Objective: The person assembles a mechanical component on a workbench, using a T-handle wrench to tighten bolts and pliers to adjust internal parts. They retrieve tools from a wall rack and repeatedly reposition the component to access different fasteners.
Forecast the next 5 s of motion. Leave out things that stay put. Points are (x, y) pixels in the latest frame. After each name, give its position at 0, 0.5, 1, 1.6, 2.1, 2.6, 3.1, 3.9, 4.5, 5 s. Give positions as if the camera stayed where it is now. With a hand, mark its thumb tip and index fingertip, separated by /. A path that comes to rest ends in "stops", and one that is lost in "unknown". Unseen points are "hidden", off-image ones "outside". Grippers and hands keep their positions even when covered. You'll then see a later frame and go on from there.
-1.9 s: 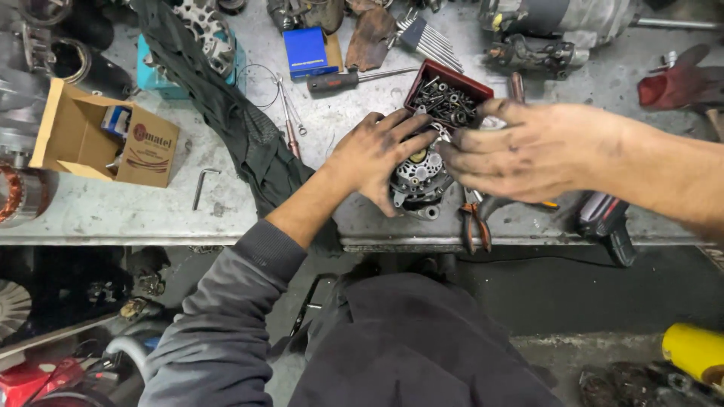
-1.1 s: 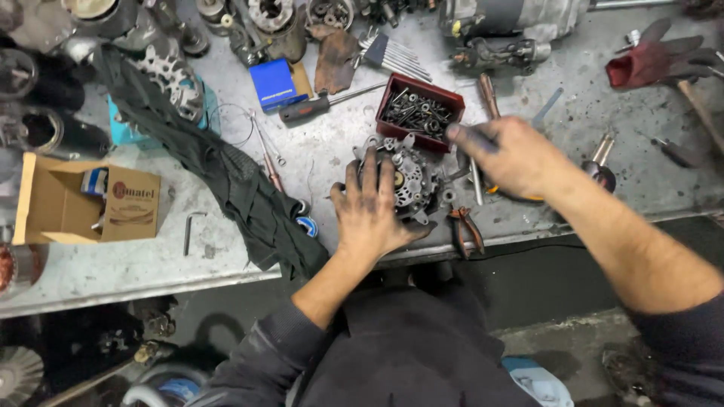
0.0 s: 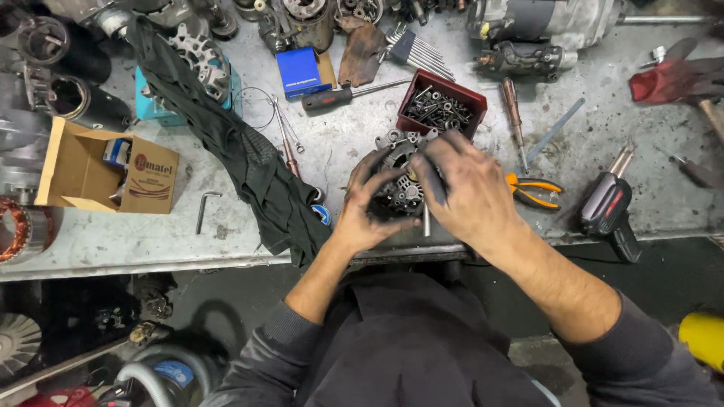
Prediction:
silver alternator: (403, 181) (412, 181) (414, 184) (417, 186) (425, 188) (427, 189) (426, 193) stops
metal T-handle wrench: (427, 208) (433, 214) (474, 197) (465, 205) (489, 165) (501, 147) (498, 172) (484, 192) (499, 199) (482, 195)
left hand: (416, 227)/(403, 170) (399, 229)/(412, 132) (436, 227)/(382, 155) (383, 235)/(418, 144) (438, 240)/(393, 160) (442, 237)/(397, 159) (413, 240)/(405, 148) (410, 245)/(407, 152) stops
right hand: (417, 164)/(429, 155) (452, 209)/(433, 183) (464, 203)/(504, 208) (449, 200)/(444, 204) (509, 128)/(505, 114) (510, 154)/(514, 140) (544, 187)/(505, 167) (507, 189)/(512, 181) (533, 204)/(466, 192) (512, 192)/(526, 193)

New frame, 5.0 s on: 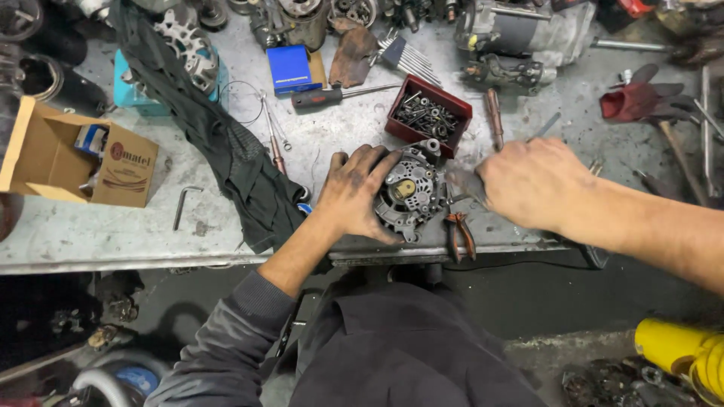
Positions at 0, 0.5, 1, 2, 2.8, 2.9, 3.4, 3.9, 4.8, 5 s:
metal T-handle wrench: (464, 194) (472, 128) (435, 136) (434, 125) (437, 126) (437, 127) (432, 122) (442, 126) (443, 121) (445, 133)
left hand: (392, 245)/(395, 152) (398, 226)/(393, 132) (415, 204)/(419, 135) (396, 237)/(400, 139) (387, 241)/(398, 144) stops
right hand: (493, 191)/(506, 193) (524, 138)/(510, 128) (466, 127)/(447, 115) (445, 120)/(455, 117) (476, 116)/(423, 124) (472, 134)/(424, 138) (431, 95)/(446, 90) (481, 111)/(430, 115) (498, 121)/(415, 118) (483, 115)/(435, 120)

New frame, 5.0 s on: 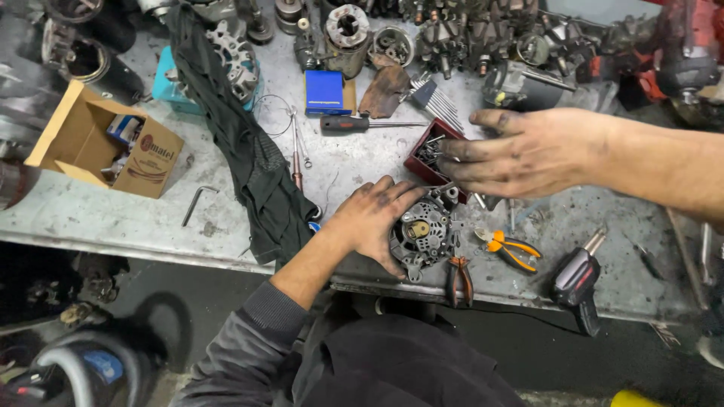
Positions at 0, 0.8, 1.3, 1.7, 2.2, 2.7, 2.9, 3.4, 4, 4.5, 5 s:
metal T-handle wrench: (471, 185) (458, 172) (453, 187) (461, 171) (472, 202) (470, 177) (469, 174) (461, 186) (471, 195) (453, 160) (478, 239)
left hand: (394, 275)/(420, 185) (395, 272)/(419, 184) (388, 275)/(421, 188) (398, 274)/(420, 183) (422, 254)/(435, 190) (401, 276)/(429, 186) (404, 276)/(431, 184) (397, 276)/(435, 189) (394, 282)/(428, 193) (407, 285)/(420, 191) (421, 282)/(399, 197)
right hand: (510, 176)/(464, 173) (507, 182)/(462, 157) (485, 190)/(472, 176) (455, 144)/(489, 152) (494, 199)/(435, 184) (483, 172)/(503, 172) (469, 156)/(505, 165) (493, 196)/(442, 175) (505, 188)/(451, 179) (487, 166)/(486, 164) (493, 228)/(492, 217)

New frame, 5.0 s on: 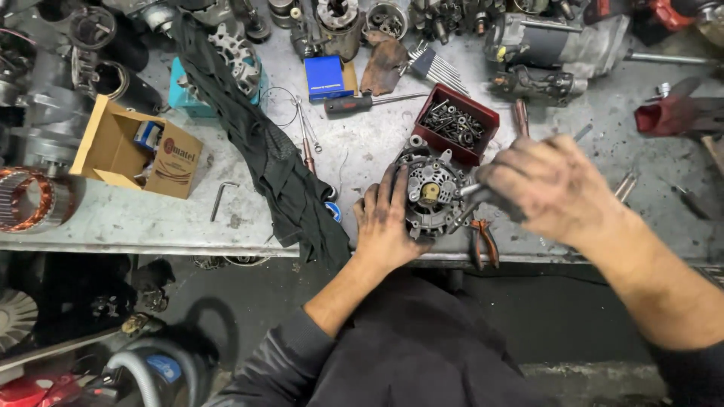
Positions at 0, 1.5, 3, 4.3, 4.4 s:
metal T-handle wrench: (475, 192) (463, 238) (471, 246) (495, 201) (494, 195)
left hand: (431, 247)/(399, 165) (414, 247)/(427, 167) (389, 252)/(428, 164) (382, 233)/(453, 166) (387, 240)/(448, 166)
right hand: (490, 180)/(486, 168) (503, 265)/(425, 237) (508, 244)/(450, 224) (529, 206)/(516, 191) (528, 199)/(517, 185)

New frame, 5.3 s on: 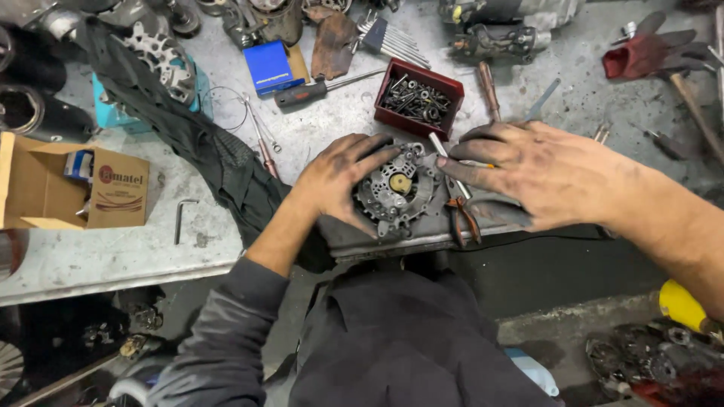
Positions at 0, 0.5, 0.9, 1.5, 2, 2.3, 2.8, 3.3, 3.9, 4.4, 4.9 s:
metal T-handle wrench: (450, 165) (451, 176) (430, 124) (426, 127) (390, 117) (449, 187) (460, 192) (429, 138) (440, 145) (407, 127) (461, 210)
left hand: (374, 234)/(394, 144) (361, 237)/(393, 150) (418, 235)/(372, 165) (382, 237)/(399, 145) (414, 217)/(366, 143) (371, 232)/(401, 149) (351, 223)/(417, 161) (399, 238)/(393, 149) (394, 236)/(405, 144) (413, 230)/(388, 148) (373, 230)/(419, 152)
right hand: (509, 197)/(441, 158) (483, 172)/(459, 164) (452, 120)/(445, 112) (443, 128)/(440, 115) (414, 98)/(405, 82) (459, 191)/(407, 121) (456, 181)/(439, 170) (421, 125)/(428, 114) (456, 153)/(436, 126) (442, 123)/(424, 107) (441, 239)/(467, 191)

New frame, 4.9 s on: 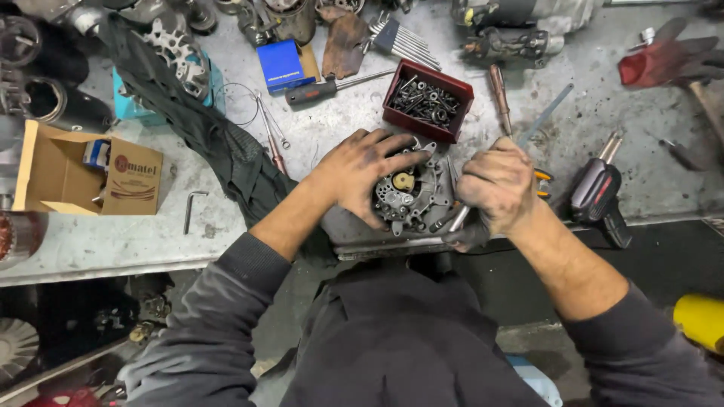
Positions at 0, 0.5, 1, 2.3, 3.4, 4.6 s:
metal T-handle wrench: (463, 215) (438, 239) (460, 186) (438, 130) (466, 209) (449, 144)
left hand: (375, 231)/(424, 154) (376, 229)/(426, 154) (417, 232)/(404, 144) (414, 250)/(402, 166) (389, 241)/(415, 143) (403, 239)/(382, 143)
right hand: (441, 243)/(470, 195) (433, 239)/(441, 218) (454, 204)/(475, 187) (450, 146)/(455, 124) (446, 214)/(480, 197) (478, 133)/(476, 134)

